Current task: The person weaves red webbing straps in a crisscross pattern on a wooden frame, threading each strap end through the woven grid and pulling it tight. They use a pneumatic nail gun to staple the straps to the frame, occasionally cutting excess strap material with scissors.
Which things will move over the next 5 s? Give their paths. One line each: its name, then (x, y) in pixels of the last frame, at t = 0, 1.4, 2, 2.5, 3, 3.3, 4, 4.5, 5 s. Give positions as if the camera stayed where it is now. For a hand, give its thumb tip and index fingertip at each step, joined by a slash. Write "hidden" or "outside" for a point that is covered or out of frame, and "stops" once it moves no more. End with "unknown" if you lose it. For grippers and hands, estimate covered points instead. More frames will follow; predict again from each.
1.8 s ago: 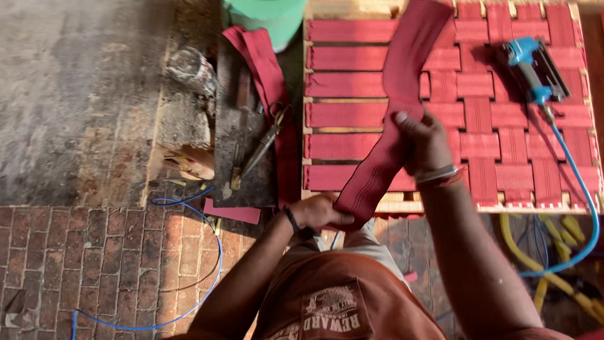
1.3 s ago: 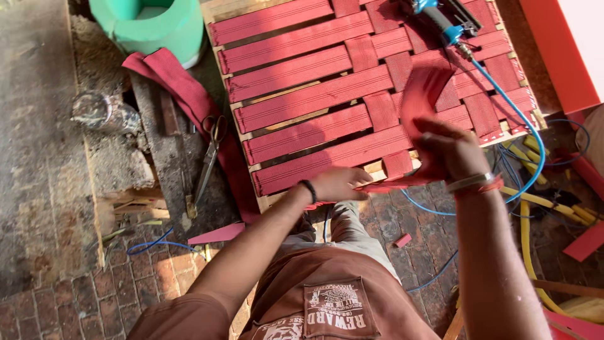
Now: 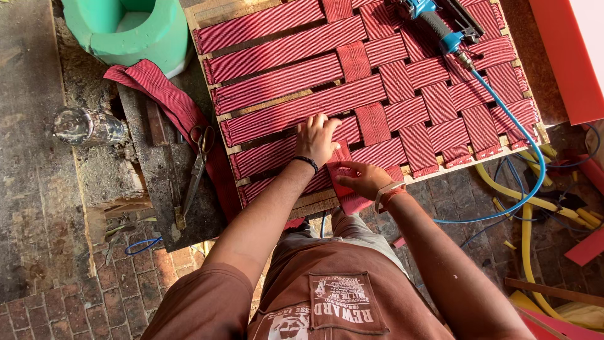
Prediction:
red webbing strap: (347, 187) (344, 167) (344, 175) (327, 127) (328, 120) (329, 124) (325, 115) (324, 112) (327, 127)
left hand: (339, 145)/(335, 126) (313, 87)/(313, 84) (303, 84)/(301, 86) (307, 71)/(303, 74) (292, 15)/(288, 34) (300, 33)/(301, 36) outside outside outside
right hand: (337, 182)/(342, 161) (334, 137)/(333, 104) (306, 120)/(321, 99) (323, 105)/(323, 88) (290, 63)/(306, 47) (283, 57)/(306, 53) outside outside (381, 26)/(389, 12)

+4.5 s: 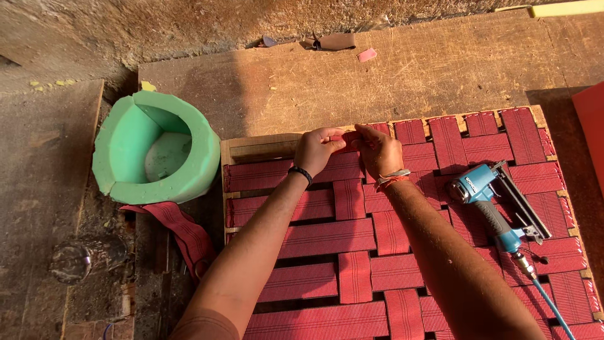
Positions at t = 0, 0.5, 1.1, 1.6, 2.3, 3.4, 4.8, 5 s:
red webbing strap: (354, 274) (353, 278) (354, 279) (357, 279) (355, 279) (361, 285) stops
red webbing strap: (193, 244) (193, 244) (193, 244) (193, 244) (193, 244) (193, 244) (223, 284) (226, 328)
blue pneumatic nail gun: (494, 205) (494, 205) (416, 165) (368, 137) (344, 141) (442, 216) outside outside
left hand: (343, 142)/(341, 133) (341, 132)/(339, 134) (345, 132)/(338, 130) (343, 136)/(337, 132) (341, 146)/(311, 117) (335, 252)/(319, 219) (234, 304)/(210, 278) (233, 334)/(213, 293)
right hand: (356, 142)/(357, 130) (432, 190)/(443, 179) (405, 175)/(411, 174) (368, 145)/(372, 151) (347, 149)/(351, 155) (407, 242)/(431, 203) outside outside

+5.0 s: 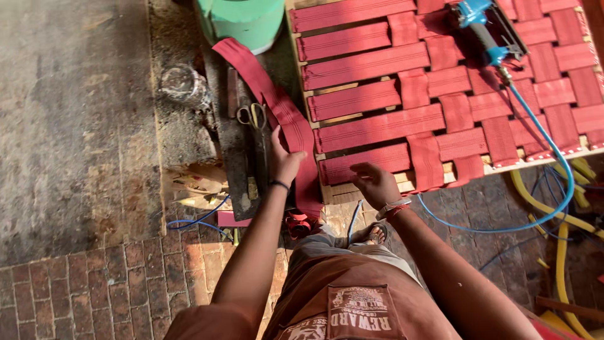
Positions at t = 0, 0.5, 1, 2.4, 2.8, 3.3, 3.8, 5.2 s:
red webbing strap: (299, 146) (399, 208) (399, 191) (398, 193) (394, 194) (396, 193) (395, 191) (374, 146)
left hand: (304, 153)/(281, 126) (382, 236)/(377, 222) (378, 166)/(370, 163) (394, 155)/(387, 156) (401, 158)/(393, 159) (397, 171)/(386, 168) (390, 173)/(374, 174) (350, 105)/(346, 111)
right hand: (352, 178)/(351, 167) (405, 157)/(407, 144) (404, 186)/(397, 172) (402, 180)/(416, 173) (396, 183)/(419, 174) (403, 187)/(418, 175) (403, 185)/(406, 178) (365, 138)/(370, 121)

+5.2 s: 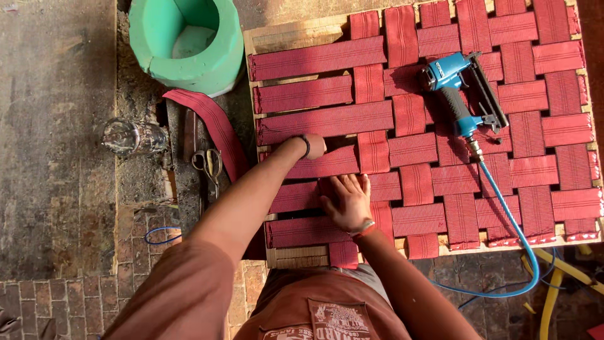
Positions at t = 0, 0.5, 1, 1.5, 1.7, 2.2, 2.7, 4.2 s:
red webbing strap: (335, 203) (339, 188) (339, 188) (332, 122) (331, 119) (334, 111) (335, 114) (339, 123)
blue pneumatic nail gun: (462, 93) (462, 93) (462, 93) (462, 93) (462, 93) (462, 93) (462, 93) (368, 24)
left hand: (322, 149)/(318, 154) (333, 77)/(329, 80) (321, 92)/(308, 93) (304, 13)/(303, 21) outside (321, 14)/(319, 6) (327, 22)/(324, 17) (332, 27)/(329, 21)
right hand: (324, 196)/(334, 176) (307, 140)/(322, 103) (303, 137)/(322, 104) (338, 119)/(336, 119) (340, 109)/(338, 107) (336, 15)/outside (336, 19)/(337, 15) (351, 23)/(354, 31)

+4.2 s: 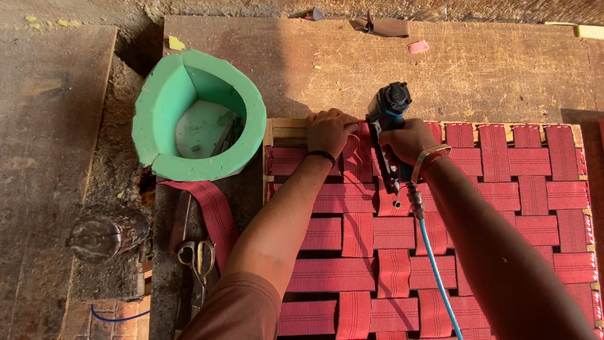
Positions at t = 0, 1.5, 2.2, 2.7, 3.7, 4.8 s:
red webbing strap: (220, 222) (220, 222) (216, 231) (236, 279) (249, 335) outside
blue pneumatic nail gun: (392, 132) (461, 197) (464, 228) stops
left hand: (356, 128)/(352, 121) (332, 177)/(315, 146) (233, 254)/(224, 242) (248, 298)/(230, 277) outside/(246, 311) outside
right hand: (381, 139)/(382, 145) (443, 210)/(458, 184) (388, 234)/(394, 225) outside/(381, 327) outside outside

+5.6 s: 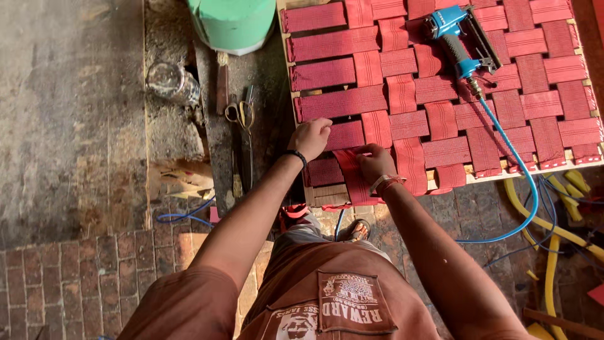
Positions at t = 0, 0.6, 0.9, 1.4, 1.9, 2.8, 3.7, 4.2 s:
red webbing strap: (355, 179) (352, 182) (352, 179) (351, 164) (350, 170) (339, 112) (342, 117) (341, 121)
left hand: (331, 126)/(332, 121) (353, 132)/(341, 142) (345, 141)/(334, 138) (331, 56)/(331, 64) (326, 74)/(318, 79) (316, 36)/(313, 40) (318, 28)/(316, 31) (313, 34)/(309, 40)
right hand: (357, 155)/(354, 149) (353, 152)/(368, 142) (363, 150)/(370, 147) (318, 117)/(330, 93) (312, 107)/(331, 98) (342, 88)/(339, 76) (307, 56)/(325, 35) (323, 39)/(327, 35)

